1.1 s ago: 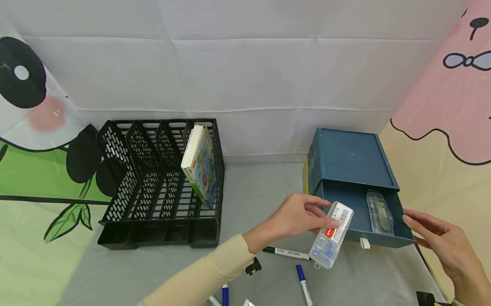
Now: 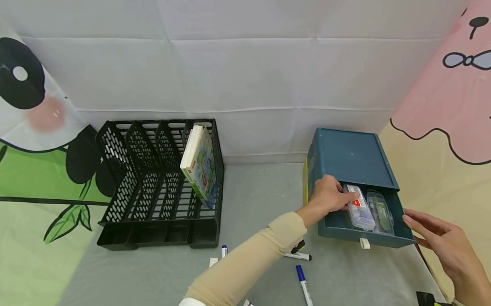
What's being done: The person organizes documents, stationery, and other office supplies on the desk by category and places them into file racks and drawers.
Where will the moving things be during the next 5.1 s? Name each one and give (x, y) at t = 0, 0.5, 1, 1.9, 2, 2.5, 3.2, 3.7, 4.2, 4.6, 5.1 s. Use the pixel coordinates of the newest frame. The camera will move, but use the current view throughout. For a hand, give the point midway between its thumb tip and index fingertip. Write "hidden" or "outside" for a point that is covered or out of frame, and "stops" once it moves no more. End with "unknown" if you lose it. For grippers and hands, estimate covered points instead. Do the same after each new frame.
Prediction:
left hand: (344, 197) (349, 196) (349, 202) (352, 209) (350, 208) (354, 201) (340, 180) (335, 180) stops
right hand: (392, 212) (392, 212) (393, 212) (392, 213) (392, 212) (394, 212) (395, 214) (406, 217) (409, 231) (383, 243) (356, 239)

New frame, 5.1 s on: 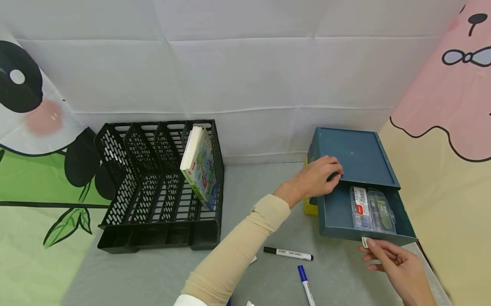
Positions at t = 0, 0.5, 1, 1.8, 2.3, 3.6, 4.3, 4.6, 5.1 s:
blue drawer with white pull tab: (364, 215) (362, 209) (358, 199) (354, 191) stops
blue drawer with black loop handle: hidden hidden hidden (343, 202) (343, 202) (347, 205) (349, 212) (350, 216) (352, 223)
right hand: (358, 238) (353, 226) (349, 211) (346, 193) (349, 194) (340, 209) (344, 225) (346, 233) (349, 250)

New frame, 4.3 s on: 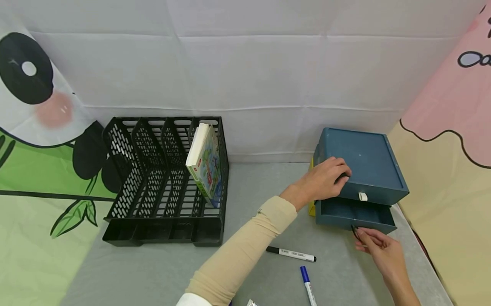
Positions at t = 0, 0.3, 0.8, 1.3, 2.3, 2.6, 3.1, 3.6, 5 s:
blue drawer with black loop handle: (354, 215) (356, 219) (357, 226) stops
right hand: (349, 228) (351, 236) (354, 253) (357, 259) (396, 232) (392, 230) (389, 231) stops

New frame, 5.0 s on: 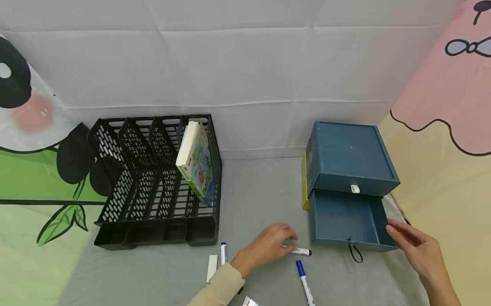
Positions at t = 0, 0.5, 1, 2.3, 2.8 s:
white marker with black cap: (292, 250) (290, 251) (289, 248) (310, 238) (327, 226)
left hand: (288, 244) (283, 251) (282, 249) (307, 232) (322, 219)

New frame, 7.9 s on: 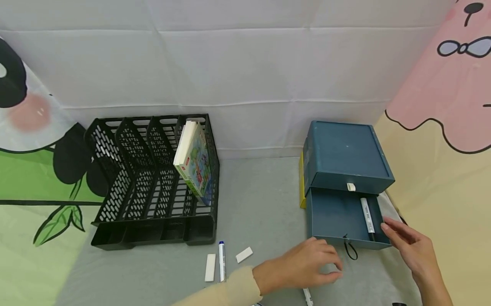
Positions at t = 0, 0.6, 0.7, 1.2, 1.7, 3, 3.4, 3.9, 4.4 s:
white marker with blue cap: (307, 295) (307, 295) (306, 290) (305, 283) (304, 283) (330, 264) (331, 242) (339, 230) (349, 217)
left hand: (332, 273) (309, 296) (307, 299) (304, 301) (306, 301) (326, 255) (327, 232) (332, 219) (338, 209)

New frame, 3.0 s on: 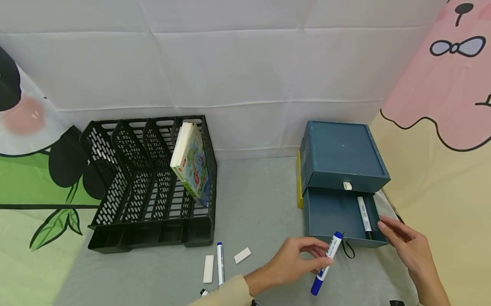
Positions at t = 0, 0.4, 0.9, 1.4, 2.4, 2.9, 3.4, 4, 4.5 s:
white marker with blue cap: (327, 263) (328, 242) (336, 229) (345, 216) hidden hidden (360, 218) stops
left hand: (323, 254) (324, 231) (329, 218) (335, 208) unknown

